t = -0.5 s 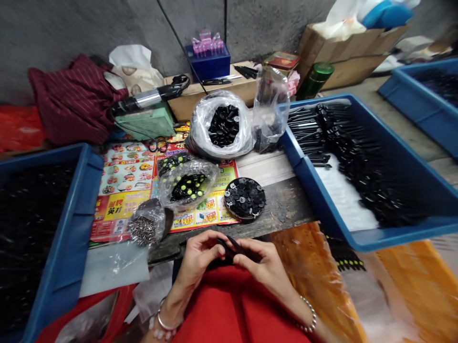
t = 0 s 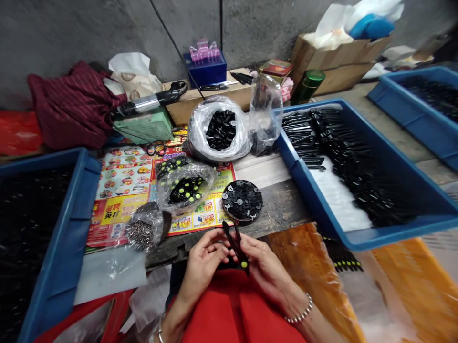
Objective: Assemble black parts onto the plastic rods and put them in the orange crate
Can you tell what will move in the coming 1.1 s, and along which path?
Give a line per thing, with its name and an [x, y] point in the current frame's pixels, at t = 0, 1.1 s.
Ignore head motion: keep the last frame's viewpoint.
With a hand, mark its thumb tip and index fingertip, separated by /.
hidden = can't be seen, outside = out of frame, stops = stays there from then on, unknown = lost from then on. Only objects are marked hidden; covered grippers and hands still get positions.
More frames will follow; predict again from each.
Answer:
black rod assembly with green dot: [238, 250] [235, 271]
left hand: [228, 247]/[226, 233] [229, 262]/[227, 255]
right hand: [238, 242]/[228, 234] [233, 271]/[227, 291]

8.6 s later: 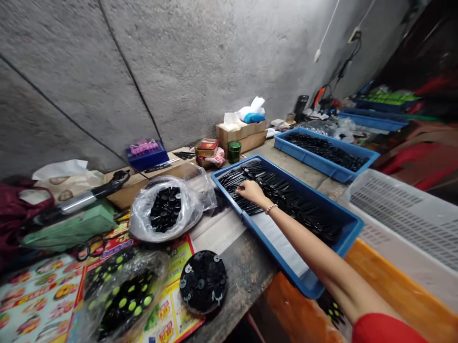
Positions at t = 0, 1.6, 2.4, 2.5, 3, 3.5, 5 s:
black plastic rod: hidden [261, 246] outside outside outside [180, 240] hidden
right hand: [236, 191]/[240, 193] [254, 246]/[239, 240] outside outside outside [172, 233]/[169, 237] unknown

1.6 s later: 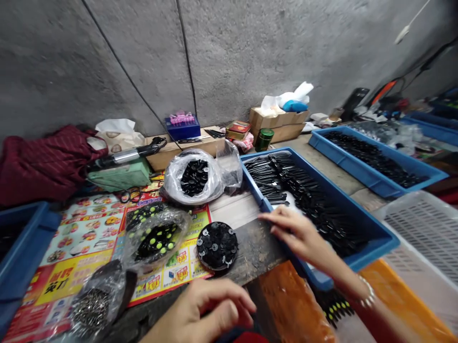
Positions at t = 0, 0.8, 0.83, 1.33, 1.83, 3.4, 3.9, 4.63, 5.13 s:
black plastic rod: [281, 227] [214, 340] [214, 342] [223, 305] [207, 202] hidden [206, 206] [218, 176] [227, 185]
right hand: [273, 225]/[259, 216] [217, 342]/outside outside [221, 310]/[218, 301] [200, 195]/[197, 198] unknown

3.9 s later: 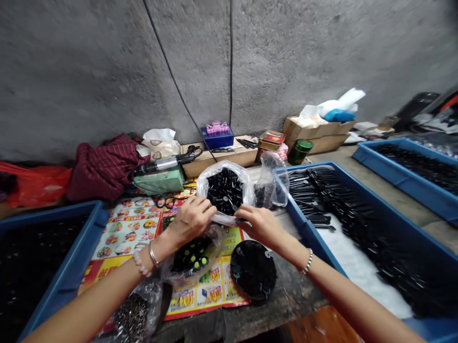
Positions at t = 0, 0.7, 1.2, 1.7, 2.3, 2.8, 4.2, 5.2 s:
black plastic rod: [245, 221] [258, 189] [266, 200] [255, 226] [263, 196] [275, 217] [271, 321] [286, 333]
left hand: [214, 216]/[214, 214] [215, 202]/[222, 193] [211, 212]/[218, 207] [216, 237]/[229, 232] [210, 191]/[218, 184] [221, 223]/[227, 216] [257, 331]/[264, 337] [238, 260]/[241, 256]
right hand: [243, 224]/[234, 220] [247, 190]/[245, 182] [255, 197]/[253, 192] [252, 225]/[242, 224] [254, 195]/[251, 190] [264, 216]/[261, 208] [281, 302]/[277, 290] [286, 309]/[287, 318]

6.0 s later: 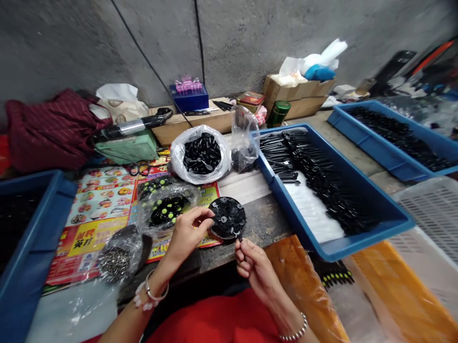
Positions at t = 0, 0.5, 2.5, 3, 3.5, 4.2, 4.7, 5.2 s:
black plastic rod: [241, 253] [225, 258] hidden hidden [200, 296] [209, 283] [216, 275] [211, 263]
black plastic rod: hidden hidden hidden hidden outside [174, 267] [189, 269] [207, 268]
small clear washer: [214, 218] [211, 249] hidden hidden hidden hidden hidden hidden
left hand: [211, 219]/[214, 219] [211, 248]/[209, 248] outside outside outside [178, 272]/[180, 271] [185, 283]/[197, 283] [206, 291]/[212, 291]
right hand: [240, 241]/[238, 248] [222, 258]/[217, 253] unknown

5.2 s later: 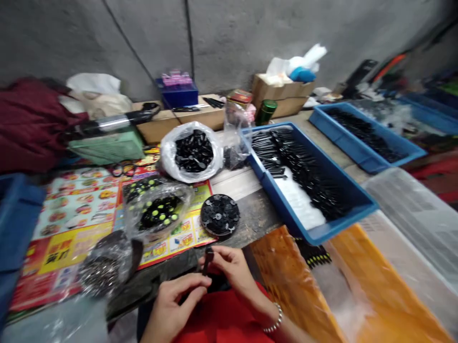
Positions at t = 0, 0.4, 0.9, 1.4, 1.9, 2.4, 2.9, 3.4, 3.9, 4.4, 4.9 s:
black plastic rod: [210, 260] [218, 258] [220, 268] [219, 283] [221, 283] [215, 274] [218, 270] [221, 270] [218, 269] [215, 273] [214, 276]
black plastic rod: [206, 266] [212, 263] [217, 270] [218, 283] [219, 283] [214, 274] [217, 270] [220, 270] [216, 269] [213, 273] [213, 276]
small black plastic cap: hidden hidden hidden hidden hidden hidden hidden [197, 166] [205, 260] [207, 267] [209, 271]
left hand: [206, 288]/[212, 287] [212, 282]/[218, 281] [210, 284]/[218, 284] [204, 267]/[207, 263] [206, 268]/[208, 269] [206, 269]/[210, 268] [196, 169]/[205, 165] [197, 164]/[202, 165] [200, 258]/[209, 259] [199, 266]/[210, 266] [204, 267]/[213, 268]
right hand: [211, 255]/[204, 260] [220, 254]/[210, 259] [217, 256]/[212, 264] [210, 269]/[204, 277] [210, 270]/[206, 282] [212, 268]/[210, 283] [217, 266]/[216, 282] [220, 265]/[215, 277] [216, 264]/[214, 282] [214, 272]/[214, 290] [212, 271]/[211, 290]

